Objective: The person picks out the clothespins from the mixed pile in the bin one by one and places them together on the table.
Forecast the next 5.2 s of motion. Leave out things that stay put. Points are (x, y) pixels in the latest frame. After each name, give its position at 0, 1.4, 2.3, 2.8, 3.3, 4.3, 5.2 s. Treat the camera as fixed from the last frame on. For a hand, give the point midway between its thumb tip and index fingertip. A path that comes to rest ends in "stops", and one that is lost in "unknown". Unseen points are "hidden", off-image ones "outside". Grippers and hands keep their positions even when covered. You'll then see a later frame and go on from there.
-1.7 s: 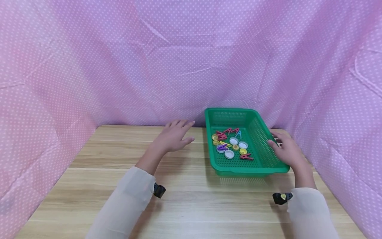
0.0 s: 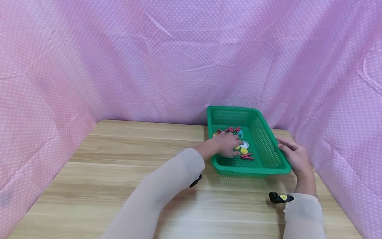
red clothespin: (247, 157) (247, 156) (247, 155) (243, 157) (238, 158) (242, 157) (243, 149)
left hand: (242, 150) (245, 162) (243, 159) (238, 159) (239, 160) (240, 161) (240, 151)

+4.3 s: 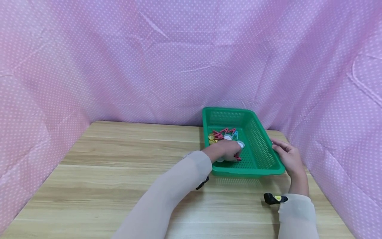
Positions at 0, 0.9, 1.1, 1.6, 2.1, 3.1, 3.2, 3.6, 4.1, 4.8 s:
red clothespin: (238, 158) (238, 150) (235, 145) (222, 131) (202, 123) (164, 125) (161, 126) (148, 128) (132, 132) (113, 135)
left hand: (235, 161) (235, 152) (232, 147) (221, 135) (200, 126) (161, 128) (158, 129) (146, 131) (130, 135) (112, 138)

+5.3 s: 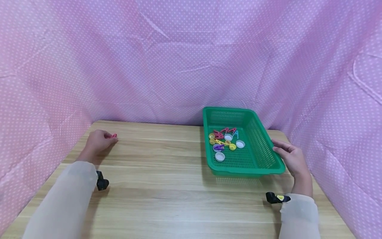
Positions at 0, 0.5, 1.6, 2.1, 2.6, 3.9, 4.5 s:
left hand: (110, 140) (111, 141) (126, 123) (145, 116) (169, 118) (216, 132) (227, 140)

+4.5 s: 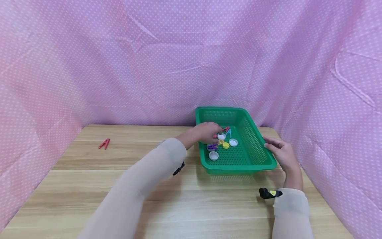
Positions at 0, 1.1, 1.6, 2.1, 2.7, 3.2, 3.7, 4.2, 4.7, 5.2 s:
purple clothespin: (213, 147) (212, 147) (217, 142) (223, 138) (222, 132) (204, 125) (181, 123) (159, 124) (143, 127) (130, 131)
left hand: (220, 139) (219, 148) (221, 146) (224, 141) (223, 135) (204, 128) (180, 125) (158, 126) (141, 128) (128, 132)

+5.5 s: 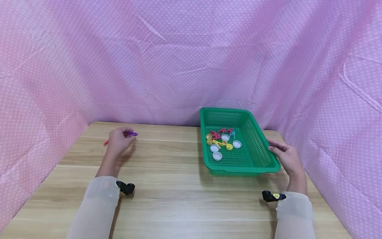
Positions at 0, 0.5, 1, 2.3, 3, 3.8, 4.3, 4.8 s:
purple clothespin: (132, 134) (131, 138) (132, 140) (128, 141) (123, 140) (120, 140) (121, 141) hidden
left hand: (130, 135) (131, 139) (130, 143) (127, 144) (121, 143) (118, 143) (119, 143) (128, 136)

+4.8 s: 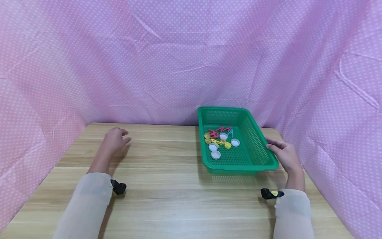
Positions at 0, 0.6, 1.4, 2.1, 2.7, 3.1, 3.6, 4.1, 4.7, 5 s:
left hand: (125, 136) (142, 131) (163, 123) (182, 124) (201, 125) (214, 129) (222, 135) (222, 137) (221, 137) (218, 139)

